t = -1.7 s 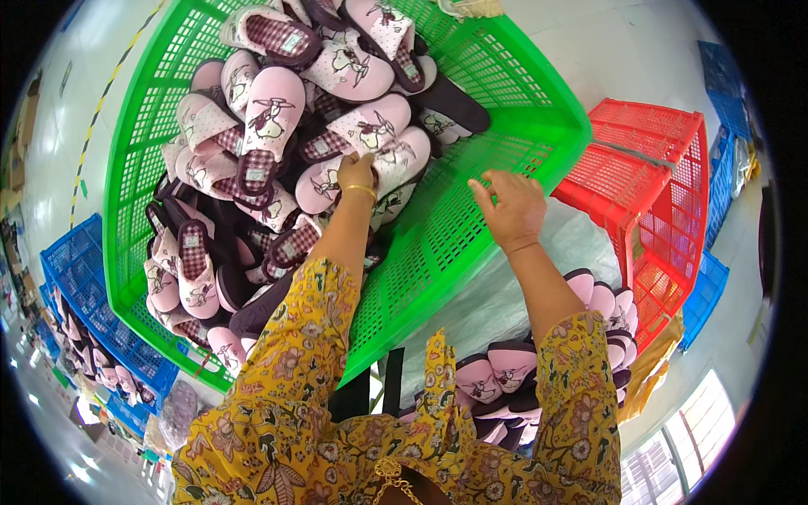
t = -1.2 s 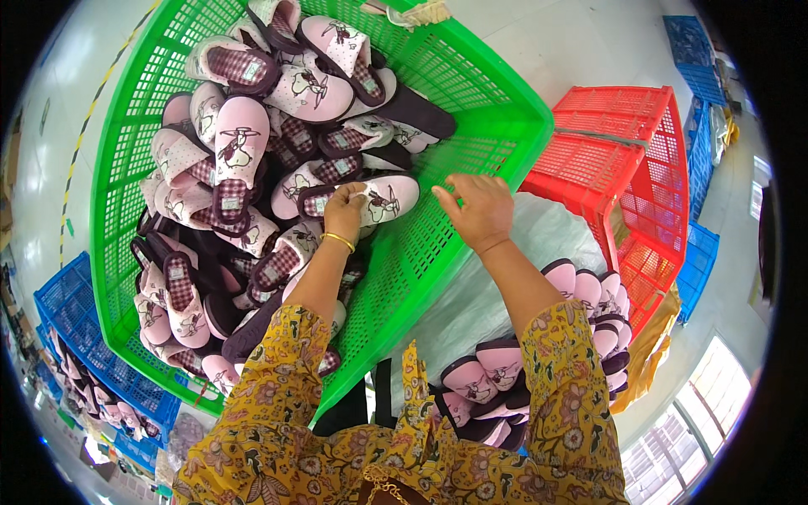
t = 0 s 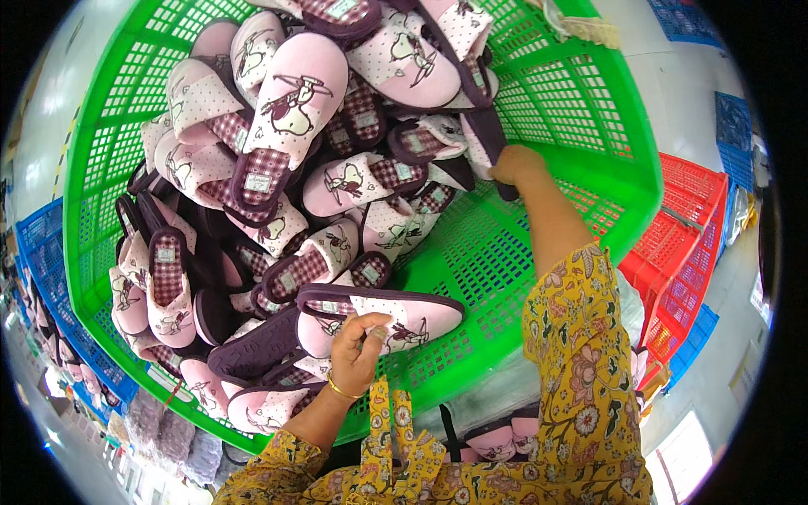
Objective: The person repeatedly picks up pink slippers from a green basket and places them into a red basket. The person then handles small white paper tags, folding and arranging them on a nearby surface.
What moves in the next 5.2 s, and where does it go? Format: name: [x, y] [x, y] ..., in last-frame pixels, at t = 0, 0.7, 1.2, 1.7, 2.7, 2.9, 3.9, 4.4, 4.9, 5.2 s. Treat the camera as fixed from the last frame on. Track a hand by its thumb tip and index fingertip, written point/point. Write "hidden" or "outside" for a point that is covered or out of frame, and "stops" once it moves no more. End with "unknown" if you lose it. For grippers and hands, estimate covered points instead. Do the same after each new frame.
pink cartoon slipper with plaid insole: [383, 317] [379, 316] [363, 348] outside outside outside [519, 481] hidden hidden hidden
pink cartoon slipper with plaid insole: [357, 116] [358, 123] [411, 221] [567, 382] outside outside [558, 491] [560, 492] hidden hidden
left hand: [381, 332]/[386, 323] [386, 330]/[390, 320] [355, 350]/[363, 343] outside/[465, 483] outside outside [504, 489]/[514, 470] [357, 401]/[357, 394] [345, 255]/[345, 247] [399, 204]/[396, 187]
right hand: [494, 172]/[505, 163] [357, 143]/[380, 123] [409, 297]/[416, 271] [465, 410]/[495, 371] outside outside outside [551, 438]/[562, 417] [551, 231]/[566, 214] [552, 233]/[564, 226]

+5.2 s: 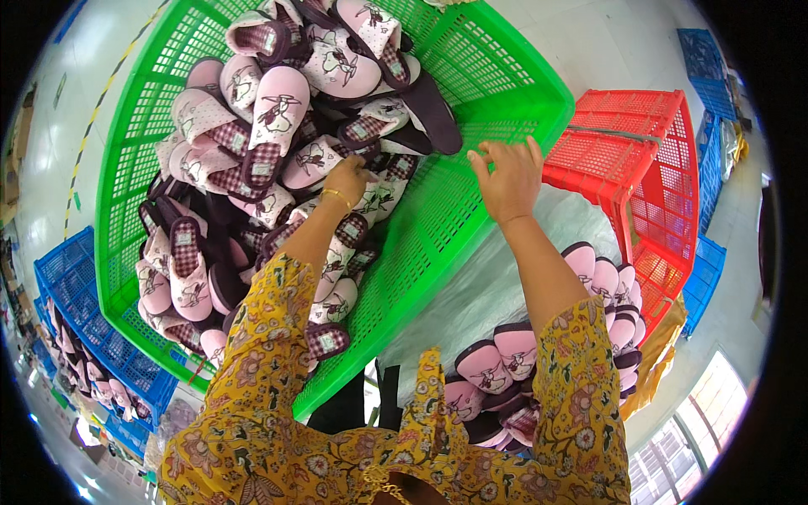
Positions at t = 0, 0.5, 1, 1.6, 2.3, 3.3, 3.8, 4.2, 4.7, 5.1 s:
pink slipper with dark purple sole: [432, 114] [432, 114] [432, 114] [432, 114] [423, 118] [434, 140] [372, 185] stops
pale pink dotted cartoon slipper: [374, 124] [342, 124] [367, 151] [369, 179] [404, 158] stops
left hand: [364, 173]/[360, 160] [375, 140]/[369, 122] [368, 181]/[368, 169] [388, 185]/[387, 180] [419, 139]/[399, 128] [438, 148]/[419, 139] [363, 234]/[360, 214] [331, 169]/[340, 153] [382, 158]/[386, 152] [413, 118]/[411, 105]
right hand: [475, 156]/[486, 150] [449, 154]/[460, 144] [475, 161]/[486, 153] [476, 160]/[486, 154] [473, 163]/[485, 156] [475, 164]/[484, 157] [476, 160]/[485, 157] [473, 163]/[483, 158] stops

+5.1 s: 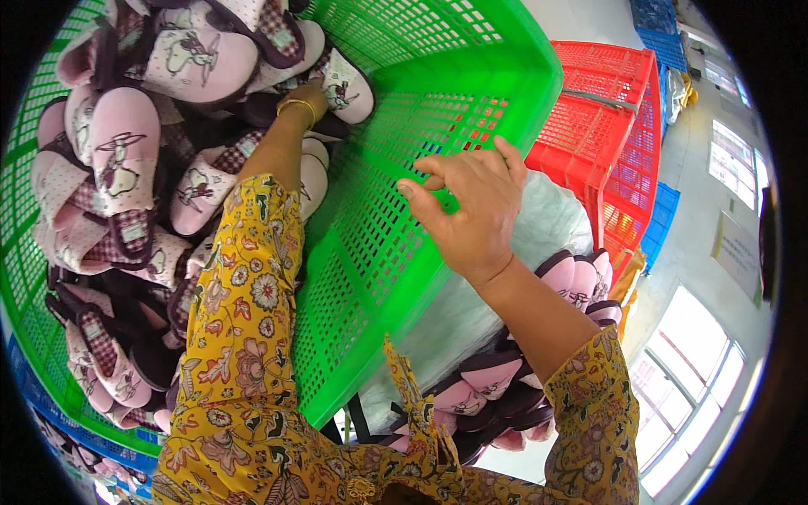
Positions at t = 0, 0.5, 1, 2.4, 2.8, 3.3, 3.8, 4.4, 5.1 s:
pink slipper with dark purple sole: [309, 187] [309, 187] [226, 163] outside [636, 474] [615, 389] [606, 388] hidden hidden
pink cartoon slipper with plaid insole: hidden hidden hidden [437, 469] [594, 456] [586, 379] [578, 378] hidden hidden
pink cartoon slipper with plaid insole: [338, 86] [381, 98] [330, 89] stops
left hand: [321, 96]/[318, 78] [364, 80]/[353, 92] [260, 169]/[253, 183] outside [623, 459]/[628, 450] [603, 375]/[601, 371] [595, 375]/[602, 359] [387, 418]/[381, 408] [253, 255]/[250, 248]
right hand: [411, 185]/[428, 173] [421, 183]/[435, 172] [420, 173]/[434, 167] outside [462, 488]/[459, 476] [447, 453]/[444, 444] [454, 460]/[452, 450] [537, 480]/[540, 469] [405, 162]/[421, 153]

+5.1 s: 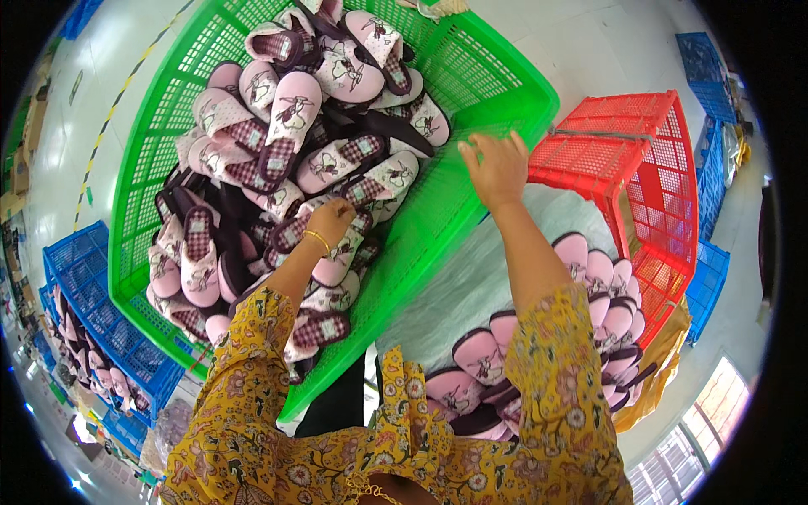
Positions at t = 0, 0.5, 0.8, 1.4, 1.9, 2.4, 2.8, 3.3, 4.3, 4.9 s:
pink cartoon slipper with plaid insole: [398, 88] [398, 88] [414, 98] [376, 163] [351, 180] [335, 178] stops
pink cartoon slipper with plaid insole: [423, 119] [423, 119] [423, 119] [423, 119] [423, 119] [423, 119] [423, 119] [426, 112] [433, 121] [364, 159]
left hand: [351, 212]/[349, 209] [388, 117]/[378, 113] [406, 107]/[404, 119] [372, 174]/[375, 181] [363, 190]/[352, 193] [377, 155]/[374, 139] [386, 138]/[393, 122] [409, 127]/[409, 122] [437, 119]/[426, 123] [366, 189]/[358, 179]
right hand: [463, 150]/[474, 149] [464, 158]/[473, 150] [472, 163]/[481, 156] [468, 157]/[477, 151] [468, 157]/[477, 151] [470, 158]/[479, 152] [468, 162]/[477, 155] [467, 170]/[477, 160] [480, 156]/[478, 153] [480, 152]/[479, 148]

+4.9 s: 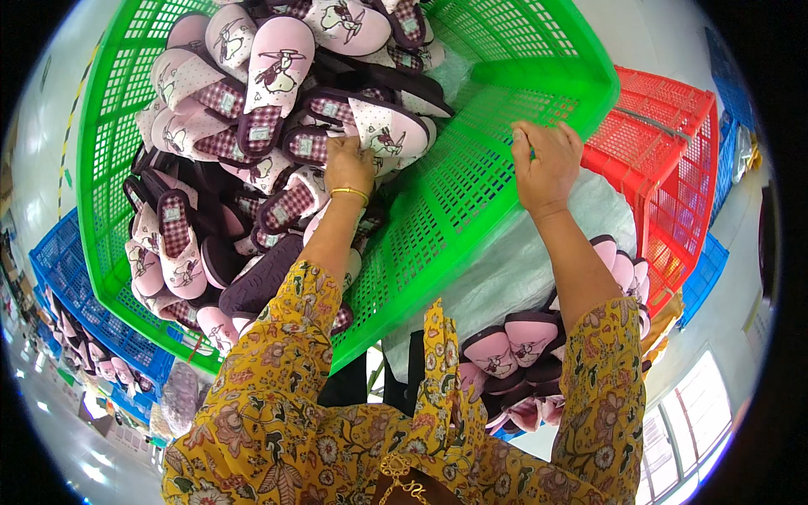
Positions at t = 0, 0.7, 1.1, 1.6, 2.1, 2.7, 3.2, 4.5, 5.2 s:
pink cartoon slipper with plaid insole: [322, 148] [410, 166] [469, 309] [571, 438] [569, 398] stops
pink cartoon slipper with plaid insole: [370, 125] [382, 143] [546, 390] [608, 453] [596, 407] stops
pink cartoon slipper with plaid insole: hidden hidden hidden hidden hidden hidden [397, 180] [413, 132] [371, 180]
left hand: [369, 154]/[359, 142] [371, 150]/[360, 155] [447, 348]/[447, 352] [591, 446]/[584, 446] [577, 410]/[590, 392] [376, 318]/[371, 311] [319, 226]/[315, 220] [417, 107]/[410, 104] [401, 161]/[390, 157]
right hand: [520, 133]/[519, 128] [515, 120]/[515, 119] [519, 401]/[510, 382] [463, 431]/[463, 425] [486, 449]/[487, 441] [541, 421]/[549, 407] [474, 166]/[485, 162] [471, 183]/[480, 181] [470, 183]/[480, 181]

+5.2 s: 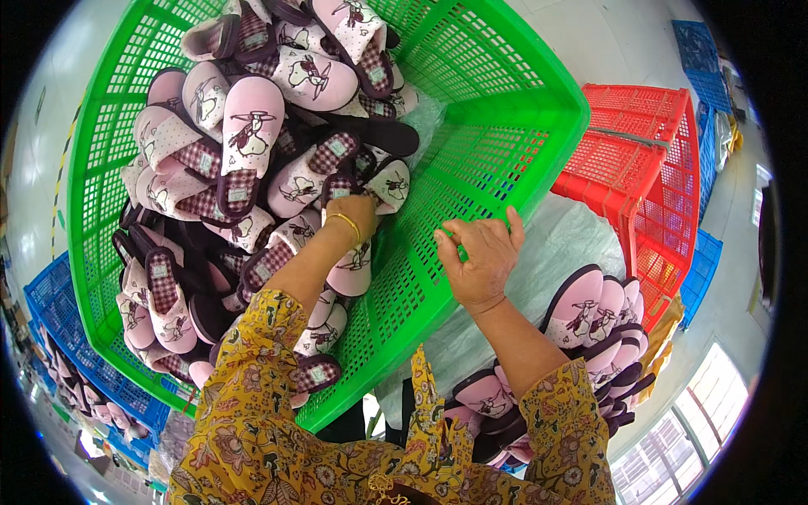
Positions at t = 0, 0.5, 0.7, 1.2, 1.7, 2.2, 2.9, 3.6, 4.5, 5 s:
pink cartoon slipper with plaid insole: [346, 237] [368, 212] [368, 212] [368, 212] hidden hidden hidden hidden hidden hidden
pink cartoon slipper with plaid insole: hidden hidden hidden [413, 140] [339, 203] [345, 203] [358, 192] [552, 483] [495, 463] [516, 491]
pink cartoon slipper with plaid insole: [312, 173] [312, 173] [312, 173] [312, 173] [312, 173] [318, 166] [320, 157] [612, 456] [523, 434] [540, 470]
left hand: [379, 212]/[368, 209] [365, 121]/[370, 111] [360, 110]/[365, 102] [432, 158]/[431, 153] [368, 211]/[368, 199] [335, 174]/[326, 154] [350, 172]/[326, 171] [552, 499]/[566, 492] [506, 449]/[509, 444] [506, 493]/[515, 488]
right hand: [443, 233]/[452, 231] [443, 240]/[450, 235] [443, 242]/[449, 236] [444, 237]/[451, 232] [447, 230]/[454, 228] [447, 227]/[453, 227] [446, 222]/[451, 221] [454, 498]/[449, 487] [430, 473]/[429, 459] [445, 492]/[440, 484]

